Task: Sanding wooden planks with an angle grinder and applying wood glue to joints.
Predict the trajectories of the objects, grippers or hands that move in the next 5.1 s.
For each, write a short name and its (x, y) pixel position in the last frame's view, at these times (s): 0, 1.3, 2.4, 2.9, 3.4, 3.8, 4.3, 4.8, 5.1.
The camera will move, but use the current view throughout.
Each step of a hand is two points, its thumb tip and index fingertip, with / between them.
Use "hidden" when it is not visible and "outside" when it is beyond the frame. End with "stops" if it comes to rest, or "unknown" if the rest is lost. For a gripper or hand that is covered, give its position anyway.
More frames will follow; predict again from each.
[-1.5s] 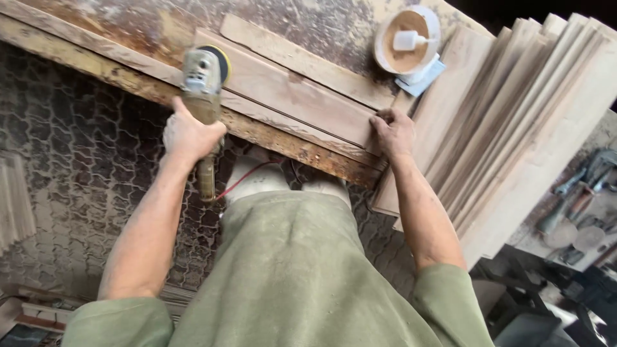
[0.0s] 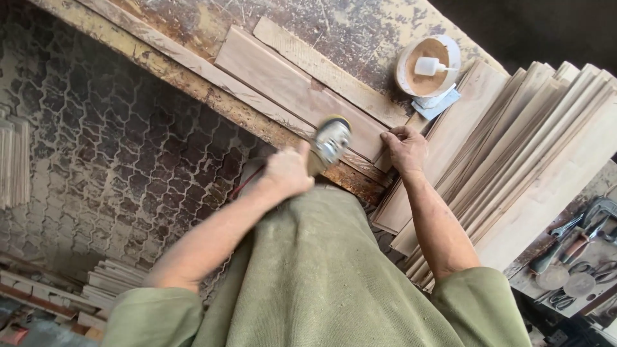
angle grinder with yellow sanding disc: (320, 156) (94, 145) hidden hidden (119, 127) (117, 121) (100, 113) (95, 117) (83, 120)
pale wooden plank with knot: (301, 94) (277, 81) outside outside outside outside stops
pale wooden plank: (445, 145) (445, 145) (445, 145) (445, 145) (448, 123) (454, 143) (371, 193) (291, 63) (296, 77)
left hand: (309, 178)/(300, 154) (111, 144)/(101, 140) unknown
right hand: (384, 136)/(390, 133) (267, 65)/(281, 41) outside (408, 154)/(443, 159) (422, 157)/(454, 167) (402, 162)/(450, 173) (365, 246)/(368, 243) (307, 79)/(321, 59) (298, 109)/(314, 80)

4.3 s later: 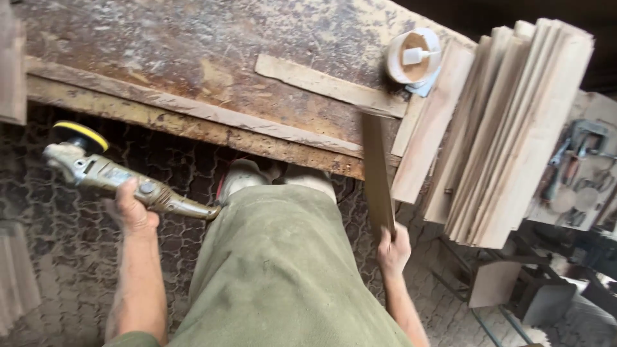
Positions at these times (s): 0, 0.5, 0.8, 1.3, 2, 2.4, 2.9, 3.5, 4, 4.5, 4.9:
angle grinder with yellow sanding disc: (118, 180) (117, 185) (106, 190) (213, 126) (360, 150) (268, 130) (324, 142) (205, 129) (334, 166) (229, 141) (347, 165)
pale wooden plank: (378, 178) (276, 89) (285, 102) (299, 110) stops
left hand: (128, 185)/(123, 177) (130, 188)/(108, 173) (133, 196)/(107, 186) (233, 148)/(211, 135) (357, 175)/(338, 150) (281, 153)/(251, 135) (320, 168)/(300, 142) (230, 146)/(196, 136) (323, 186)/(312, 166) (245, 163)/(215, 149) (336, 188)/(326, 169)
right hand: (384, 225)/(385, 223) (291, 99)/(298, 79) (290, 127)/(297, 98) (357, 153)/(364, 135) (384, 166)/(401, 150) (382, 145)/(390, 132) (384, 118)/(383, 120) (371, 127)/(380, 129) stops

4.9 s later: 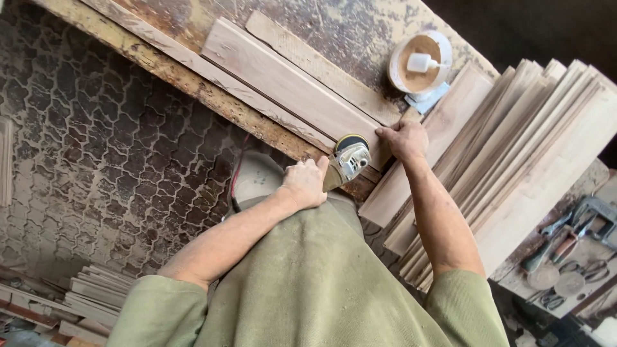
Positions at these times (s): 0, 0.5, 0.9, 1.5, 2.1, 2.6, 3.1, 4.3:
angle grinder with yellow sanding disc: (339, 169) (187, 97) (94, 128) (137, 172) (125, 149) (142, 156) (174, 163) (138, 174)
pale wooden plank: (294, 92) (294, 92) (264, 70) outside hidden hidden hidden outside
pinkish wooden plank: (442, 130) (442, 130) (442, 130) (442, 130) (442, 130) (439, 134) (457, 159) (292, 93)
left hand: (321, 189)/(316, 167) (197, 124)/(173, 107) (116, 138)/(103, 134) (145, 173)/(148, 175) (129, 152)/(139, 160) (148, 154)/(142, 161) (184, 173)/(173, 171) (155, 190)/(139, 177)
right hand: (377, 132)/(387, 136) (337, 117)/(344, 106) (233, 44)/(251, 20) outside (137, 23)/(146, 26) (368, 185)/(418, 194) (358, 229)/(402, 207) (322, 148)/(316, 115)

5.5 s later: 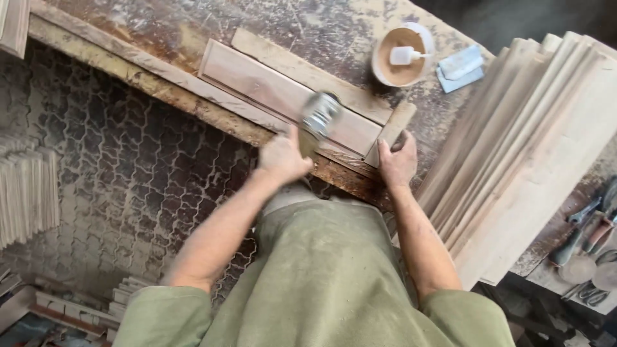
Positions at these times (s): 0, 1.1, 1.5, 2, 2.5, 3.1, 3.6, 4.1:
angle grinder with yellow sanding disc: (311, 133) (233, 115) (290, 137) (257, 128) (259, 144) (249, 129) (153, 182) (196, 202)
pinkish wooden plank: (289, 98) (289, 98) (289, 98) (289, 98) (289, 98) (289, 98) (312, 103) (224, 36)
left hand: (308, 161)/(291, 133) (249, 142)/(218, 123) (288, 166)/(268, 142) (259, 158)/(236, 134) (264, 168)/(241, 146) (252, 158)/(233, 138) (164, 186)/(158, 181) (202, 202)/(206, 205)
right hand: (381, 143)/(402, 133) (378, 127)/(405, 128) (380, 126)/(408, 128) (381, 125)/(409, 125) (379, 125)/(406, 127) (347, 126)/(363, 108) (268, 80)/(279, 62) (214, 30)/(226, 34)

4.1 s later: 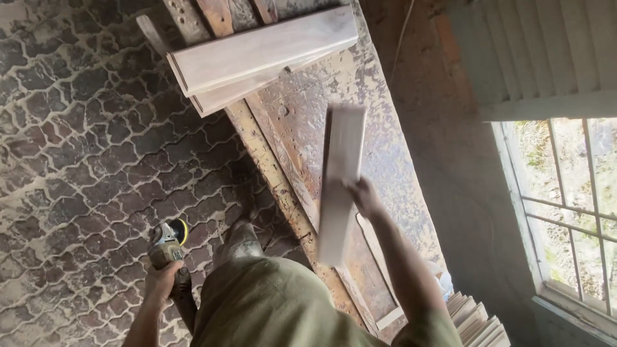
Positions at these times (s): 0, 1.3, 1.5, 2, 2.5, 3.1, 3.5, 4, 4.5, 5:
angle grinder with yellow sanding disc: (170, 256) (192, 256) (222, 276) (199, 303) (179, 315) (297, 238) (309, 223) (337, 252) (357, 322) (320, 227)
pale wooden plank: hidden outside outside (369, 322) (354, 264) (354, 257) (362, 267) (357, 266) stops
left hand: (182, 265)/(176, 264) (199, 256)/(187, 255) (223, 284)/(216, 279) (211, 317)/(191, 305) (190, 337)/(169, 325) (296, 268)/(282, 244) (305, 248)/(296, 224) (333, 274)/(328, 243) (341, 338)/(344, 312) (316, 251)/(309, 223)
right hand: (346, 184)/(344, 185) outside outside (347, 334)/(372, 312) (335, 279)/(351, 266) (328, 262)/(348, 252) (346, 292)/(360, 283) (360, 330)/(369, 324) (366, 327)/(380, 326) (367, 312)/(385, 316)

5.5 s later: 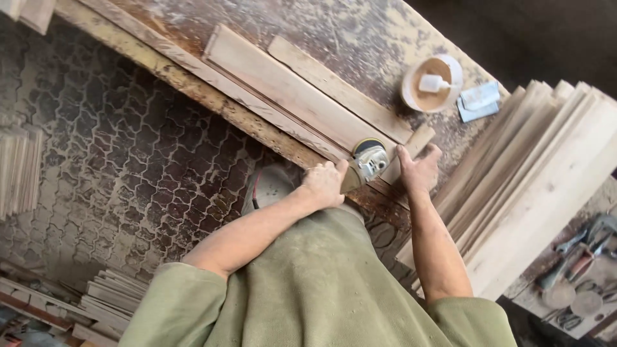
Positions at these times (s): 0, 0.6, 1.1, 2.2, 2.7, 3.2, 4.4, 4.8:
angle grinder with yellow sanding disc: (359, 171) (245, 116) (321, 163) (269, 130) (141, 177) (191, 192) (174, 159) (202, 159)
pale wooden plank: (299, 99) (299, 99) (299, 99) (299, 99) (290, 92) (347, 122) hidden hidden
pale wooden plank: (542, 198) (542, 198) (542, 198) (542, 198) (542, 198) (542, 198) (542, 198) (582, 225)
left hand: (339, 192)/(335, 166) (255, 139)/(227, 113) (309, 186)/(301, 163) (268, 159)/(251, 137) (161, 177)/(145, 180) (197, 192)/(200, 197) (180, 156)/(184, 161) (204, 160)/(205, 162)
right hand: (399, 147)/(428, 145) (396, 146)/(430, 144) (394, 145)/(429, 143) (390, 147)/(415, 139) (254, 85)/(263, 51) (351, 116)/(355, 118) (428, 182)/(451, 177) (508, 230)/(577, 244)

